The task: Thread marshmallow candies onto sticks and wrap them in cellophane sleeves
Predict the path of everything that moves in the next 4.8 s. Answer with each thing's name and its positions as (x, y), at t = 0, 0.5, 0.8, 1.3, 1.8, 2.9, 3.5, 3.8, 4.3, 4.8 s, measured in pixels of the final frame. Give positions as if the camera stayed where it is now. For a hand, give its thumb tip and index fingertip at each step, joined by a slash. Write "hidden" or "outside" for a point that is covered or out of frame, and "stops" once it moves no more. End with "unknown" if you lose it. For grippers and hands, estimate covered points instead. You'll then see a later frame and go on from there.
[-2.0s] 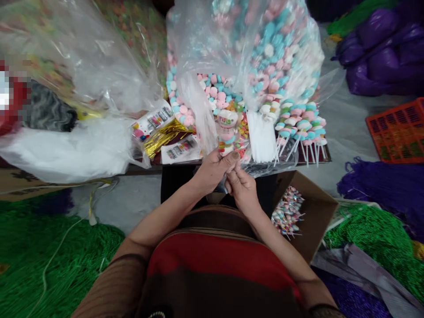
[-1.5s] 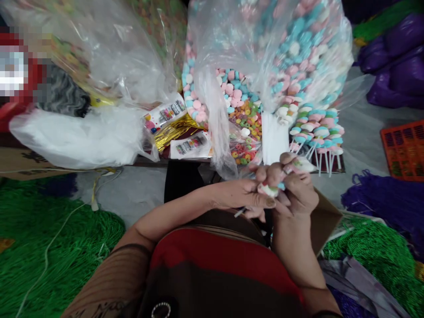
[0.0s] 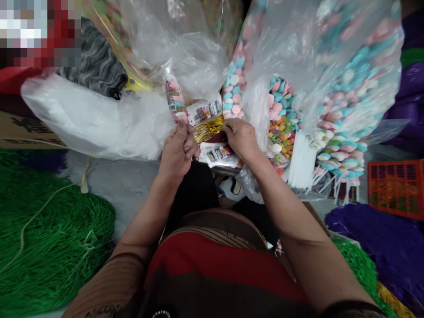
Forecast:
marshmallow skewer in printed cellophane: (177, 102) (188, 108) (204, 109) (235, 116) (261, 124) (263, 134) (258, 134) (261, 134) (276, 136) (297, 166)
gold twist tie: hidden (226, 125) (241, 122) (237, 133) (241, 146) (244, 151) (246, 150) (249, 149) (257, 155) hidden
left hand: (183, 114)/(190, 132) (193, 118)/(199, 135) (212, 123)/(214, 136) (229, 131)/(228, 145) (249, 140)/(242, 162) (243, 143)/(239, 161) (246, 140)/(243, 164) (249, 142)/(244, 162) (258, 153)/(261, 143) (315, 205)/(295, 217)
right hand: (224, 126)/(221, 131) (236, 113)/(237, 121) (255, 111)/(253, 119) (238, 136)/(243, 138) (244, 139)/(245, 145) (241, 156)/(239, 156) (248, 150)/(247, 158) (251, 150)/(249, 156) (259, 156)/(256, 163) unknown

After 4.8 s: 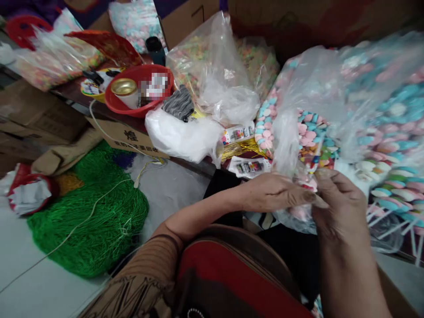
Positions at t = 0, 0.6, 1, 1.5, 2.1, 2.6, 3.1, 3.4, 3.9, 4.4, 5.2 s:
marshmallow skewer in printed cellophane: (310, 168) (300, 175) (305, 179) (327, 196) (381, 256) hidden hidden hidden hidden hidden hidden
printed cellophane sleeve: (250, 167) (250, 167) (250, 167) (250, 167) (250, 167) (257, 168) (257, 161) (290, 175) (297, 192) (310, 202) (308, 183)
left hand: (323, 198)/(312, 218) (285, 145)/(309, 177) (289, 148)/(297, 187) unknown

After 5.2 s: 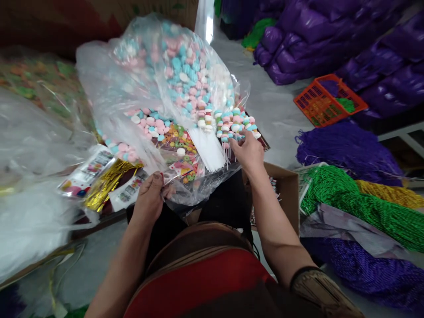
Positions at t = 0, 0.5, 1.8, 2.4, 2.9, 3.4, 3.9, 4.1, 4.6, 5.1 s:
printed cellophane sleeve: (169, 178) (158, 186) (160, 181) (145, 172) (134, 163) (131, 156) (117, 180) (81, 209) hidden hidden
pastel marshmallow skewer: (237, 125) (238, 115) (204, 177) (193, 169) (188, 169) (189, 171) (163, 184) (157, 190) (124, 234) outside
left hand: (162, 173)/(163, 185) (154, 174)/(159, 179) (158, 181)/(165, 189) (141, 161)/(166, 163) (156, 167)/(166, 166) (154, 191)/(158, 159) (156, 170)/(162, 181) (130, 193)/(155, 189) unknown
right hand: (230, 138)/(237, 134) (238, 141)/(235, 144) (230, 176)/(230, 178) (215, 183)/(215, 188) (211, 184)/(209, 187) (203, 191)/(203, 198) (191, 199)/(190, 206) (186, 206)/(189, 197) (152, 266)/(163, 240) (144, 288)/(172, 269)

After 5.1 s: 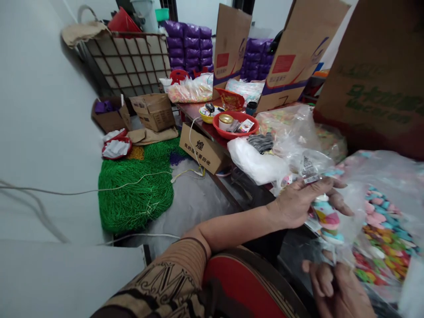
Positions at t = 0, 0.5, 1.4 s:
printed cellophane sleeve: (320, 199) (343, 231) (329, 197)
pastel marshmallow skewer: (327, 218) (345, 240) (329, 207)
left hand: (331, 183)/(343, 188) (376, 217)/(358, 224) (354, 219)/(348, 219)
right hand: (333, 258)/(329, 277) (344, 270)/(336, 284) (330, 243)/(330, 256)

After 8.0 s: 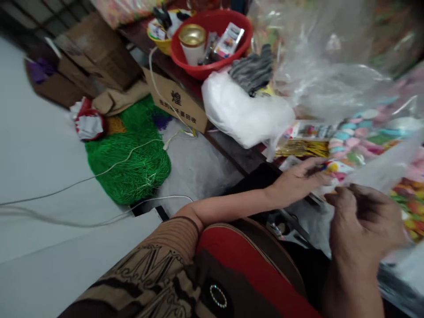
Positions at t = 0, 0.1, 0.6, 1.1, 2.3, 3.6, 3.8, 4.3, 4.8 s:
printed cellophane sleeve: (361, 155) (358, 156) (379, 170) (363, 168) (381, 186) (342, 167) (334, 165) (342, 166) (335, 165)
pastel marshmallow skewer: (361, 155) (358, 156) (379, 171) (362, 168) (378, 190) (342, 167) (334, 165) (342, 166) (335, 168)
left hand: (349, 177)/(335, 168) (353, 177)/(337, 165) (355, 191)/(359, 173) (346, 183)/(345, 184) (380, 197)/(361, 188) (326, 181)/(323, 183) (324, 180)/(322, 183) (339, 181)/(329, 184) (352, 156)/(360, 176)

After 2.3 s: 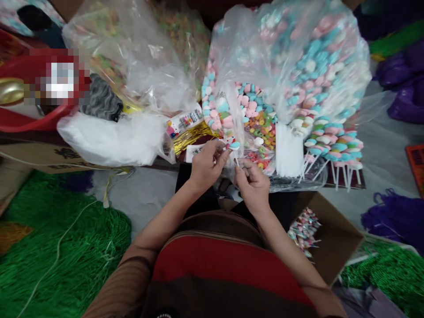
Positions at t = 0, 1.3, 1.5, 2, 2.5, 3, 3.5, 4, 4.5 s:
printed cellophane sleeve: (227, 142) (217, 138) (215, 139) (214, 138) (208, 141) (212, 143) (213, 145) (218, 147) (210, 143)
pastel marshmallow skewer: (231, 144) (217, 138) (215, 139) (214, 138) (209, 143) (213, 146) (215, 147) (220, 149) (211, 144)
left hand: (229, 150)/(224, 149) (217, 152)/(216, 156) (217, 152)/(216, 155) (219, 149)/(218, 154) (209, 131)/(224, 139) (217, 137)/(229, 142) (218, 144)/(232, 149) (225, 143)/(236, 152) (214, 137)/(224, 134)
right hand: (237, 168)/(234, 161) (227, 162)/(223, 148) (227, 163)/(221, 150) (232, 153)/(223, 143) (235, 158)/(230, 153) (223, 166)/(221, 157) (237, 162)/(231, 163) (237, 161)/(231, 158) (237, 164)/(232, 161)

